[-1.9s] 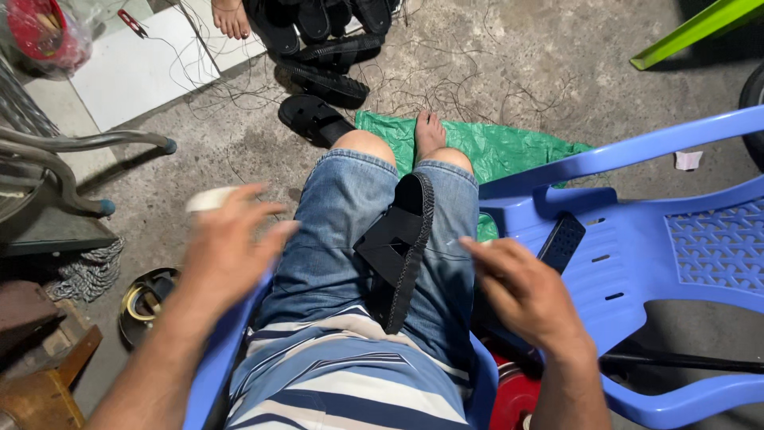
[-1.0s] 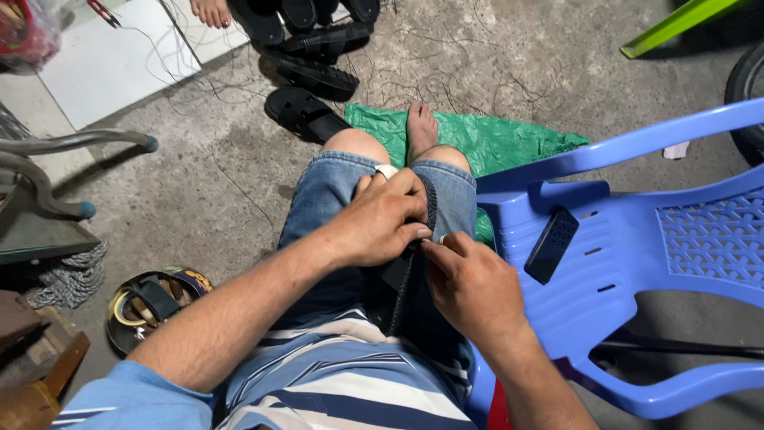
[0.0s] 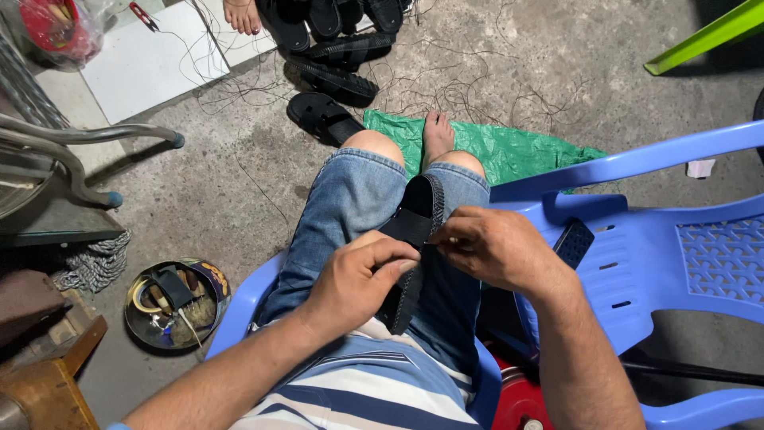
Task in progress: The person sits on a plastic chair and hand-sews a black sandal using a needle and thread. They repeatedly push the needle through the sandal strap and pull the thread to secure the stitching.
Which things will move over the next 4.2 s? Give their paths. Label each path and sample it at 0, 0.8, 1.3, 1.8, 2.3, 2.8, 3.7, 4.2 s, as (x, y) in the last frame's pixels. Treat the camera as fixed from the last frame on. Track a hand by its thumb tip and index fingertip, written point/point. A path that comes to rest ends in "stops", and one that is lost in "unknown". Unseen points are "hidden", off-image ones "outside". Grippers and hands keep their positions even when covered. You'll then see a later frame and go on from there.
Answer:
sewing awl with brass handle: (449, 240) (442, 239) (478, 258) (447, 264) (615, 242) (471, 254) (590, 265) (608, 258)
thin black sewing thread: (421, 253) (419, 241) (443, 256) (429, 263) (437, 258) (447, 251) (465, 254) (472, 251)
left hand: (409, 264)/(418, 254) (401, 257)/(416, 240) (424, 251)/(430, 244) (417, 268)/(421, 261) (394, 271)/(392, 255) (393, 329)/(407, 325) (280, 214)/(287, 223) (376, 230)/(377, 215)
right hand: (440, 254)/(438, 247) (451, 264)/(434, 251) (468, 275)/(447, 235) (435, 265)/(444, 261) (596, 232)/(607, 212) (447, 246)/(447, 246) (569, 252)/(581, 248) (562, 242)/(599, 250)

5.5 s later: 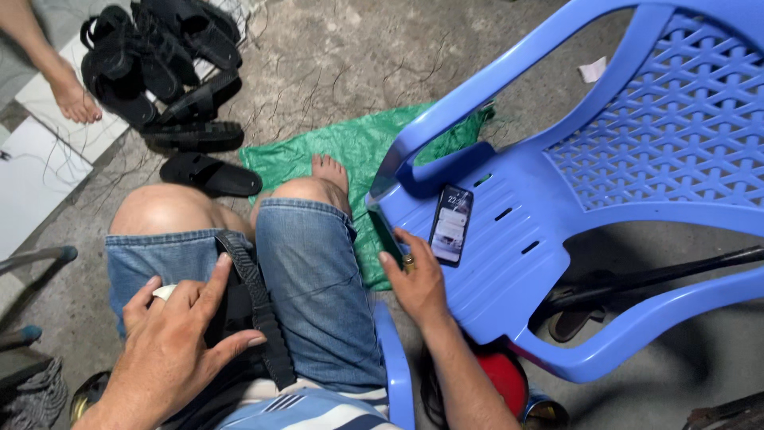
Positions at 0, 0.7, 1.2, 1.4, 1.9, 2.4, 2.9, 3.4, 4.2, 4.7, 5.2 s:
black sandal: (247, 311) (251, 308) (235, 307) (234, 307) (237, 307) (246, 300) (240, 303) (233, 311) (231, 310) (239, 308) (237, 308)
sewing awl with brass handle: (407, 259) (288, 309) (254, 284) (255, 285) (263, 280) (273, 279) (252, 284) (250, 286) (252, 275) (249, 281) (253, 272)
thin black sewing thread: hidden hidden hidden hidden hidden hidden hidden (200, 326) (216, 317) (231, 312) (245, 307)
left hand: (259, 343)/(229, 262) (245, 333)/(225, 263) (220, 326)/(208, 261) (220, 320)/(209, 260) (224, 316)/(213, 259) (242, 311)/(235, 251) (231, 320)/(225, 252) (187, 341)/(189, 330) (207, 330)/(210, 319) (227, 317)/(210, 295) (215, 322)/(210, 307)
right hand: (383, 256)/(394, 229) (270, 313)/(261, 297) (260, 312)/(239, 291) (259, 312)/(237, 296) (269, 309)/(242, 296) (276, 307)/(254, 293) (248, 297)/(239, 299) (257, 303)/(236, 299) (263, 300)/(242, 293) (246, 300)/(246, 288) (263, 301)/(251, 293)

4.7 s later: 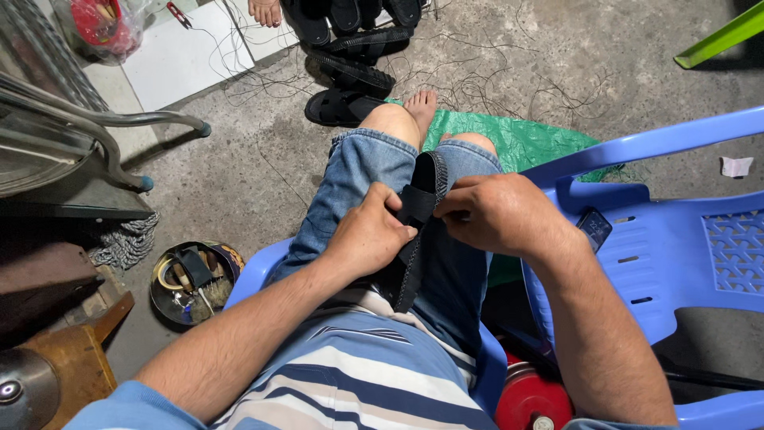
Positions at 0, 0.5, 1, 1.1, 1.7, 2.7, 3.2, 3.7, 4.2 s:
sewing awl with brass handle: (454, 209) (453, 204) (500, 214) (494, 216) (444, 236) (474, 240) (470, 238) (506, 211) (467, 207)
thin black sewing thread: (436, 227) (445, 228) (454, 230) (454, 229) (426, 233) (443, 224) (416, 234) (459, 217) hidden
left hand: (413, 232)/(398, 208) (413, 230)/(418, 215) (422, 240)/(434, 196) (435, 243)/(442, 207) (414, 245)/(419, 242) (387, 262)/(394, 280) (396, 247)/(394, 237) (281, 185)/(277, 207) (423, 229)/(430, 182)
right hand: (445, 224)/(446, 214) (450, 232)/(441, 221) (498, 255)/(469, 211) (493, 257)/(467, 213) (436, 237)/(441, 232) (452, 229)/(450, 228) (440, 224)/(437, 220) (492, 233)/(484, 201) (463, 231)/(445, 213)

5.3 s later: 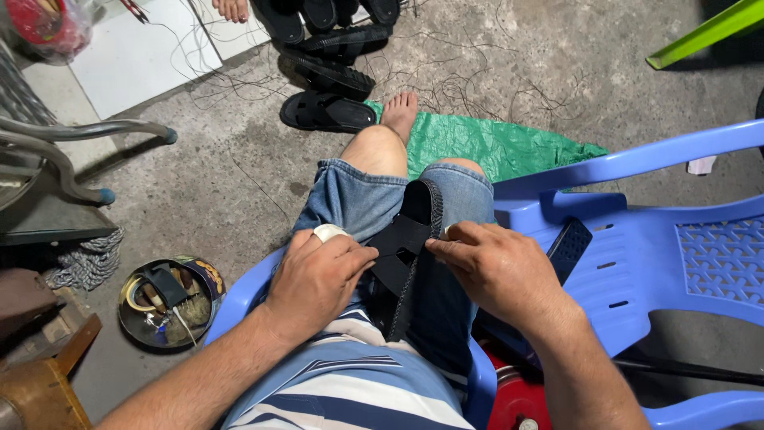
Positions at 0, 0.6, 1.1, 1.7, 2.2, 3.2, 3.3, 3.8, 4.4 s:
sewing awl with brass handle: (446, 233) (445, 238) (443, 239) (438, 237) (478, 238) (481, 253) (489, 246) (443, 266) (527, 256)
thin black sewing thread: (389, 254) (419, 268) hidden hidden (439, 255) (438, 252) (440, 245) (423, 266) hidden
left hand: (373, 263)/(374, 256) (409, 283)/(415, 275) (398, 271)/(381, 252) (399, 266)/(407, 250) (424, 261)/(427, 246) (420, 252)/(423, 245) (418, 251)/(421, 244) (411, 279)/(415, 272) (385, 279)/(380, 264)
right hand: (446, 260)/(430, 250) (443, 256)/(443, 248) (438, 253)/(442, 246) (446, 264)/(442, 257) (486, 268)/(447, 239) (451, 248)/(451, 245) (457, 247)/(453, 232) (435, 268)/(440, 264) (527, 269)/(525, 235)

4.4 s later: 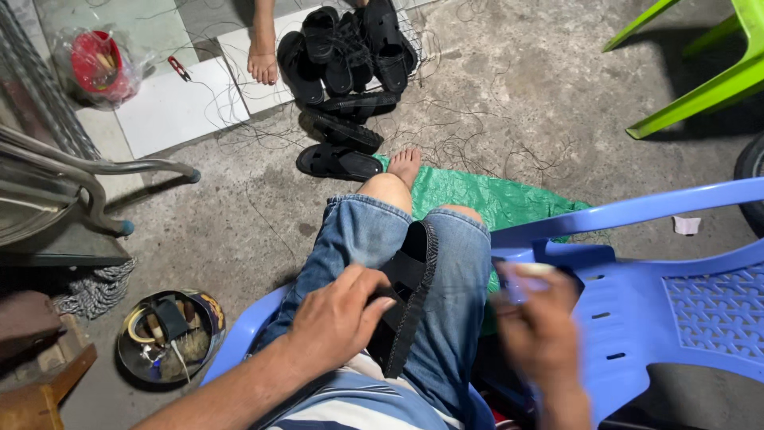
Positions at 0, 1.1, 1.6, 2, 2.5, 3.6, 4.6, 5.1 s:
sewing awl with brass handle: (519, 287) (464, 308) (461, 353) (460, 296) (461, 275) (461, 272) (456, 272) (452, 264)
thin black sewing thread: hidden (410, 289) hidden hidden hidden hidden (388, 294) (429, 300)
left hand: (390, 302)/(385, 288) (388, 304)/(383, 290) (282, 277)/(291, 278) (409, 305)/(418, 239) (416, 297)/(428, 240) (431, 297)/(442, 238) (373, 307)/(375, 300) (417, 307)/(425, 301)
right hand: (519, 300)/(517, 267) (438, 290)/(429, 284) (442, 348)/(435, 324) (457, 310)/(446, 277) (458, 302)/(437, 275) (454, 292)/(446, 278) (445, 292)/(438, 283) (446, 286)/(444, 281)

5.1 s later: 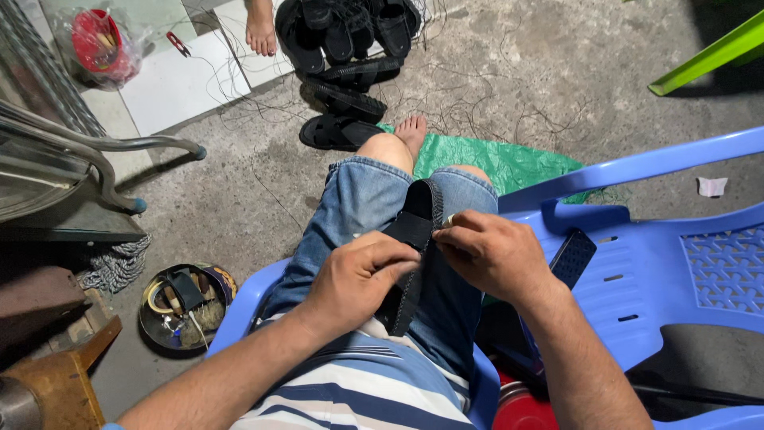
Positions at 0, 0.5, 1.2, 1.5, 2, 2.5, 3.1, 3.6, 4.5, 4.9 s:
sewing awl with brass handle: (449, 223) (447, 233) (450, 225) (444, 231) (448, 225) (448, 227) (448, 224) (443, 216) (438, 225) (429, 222)
thin black sewing thread: (423, 257) hidden hidden hidden (388, 255) (382, 291) (413, 249) hidden hidden hidden
left hand: (410, 264)/(418, 257) (407, 255)/(391, 235) (404, 258)/(410, 241) (397, 254)/(387, 241) (372, 262)/(374, 251) (363, 306)/(366, 306) (399, 255)/(410, 247) (403, 254)/(388, 238) (400, 252)/(389, 233) (401, 256)/(389, 240)
right hand: (443, 246)/(440, 240) (441, 246)/(448, 236) (444, 254)/(440, 242) (433, 241)/(441, 232) (439, 240)/(441, 231) (439, 242)/(443, 233) (439, 241)/(440, 232) (434, 240)/(435, 226) (432, 239)/(438, 231) (426, 238)/(429, 235)

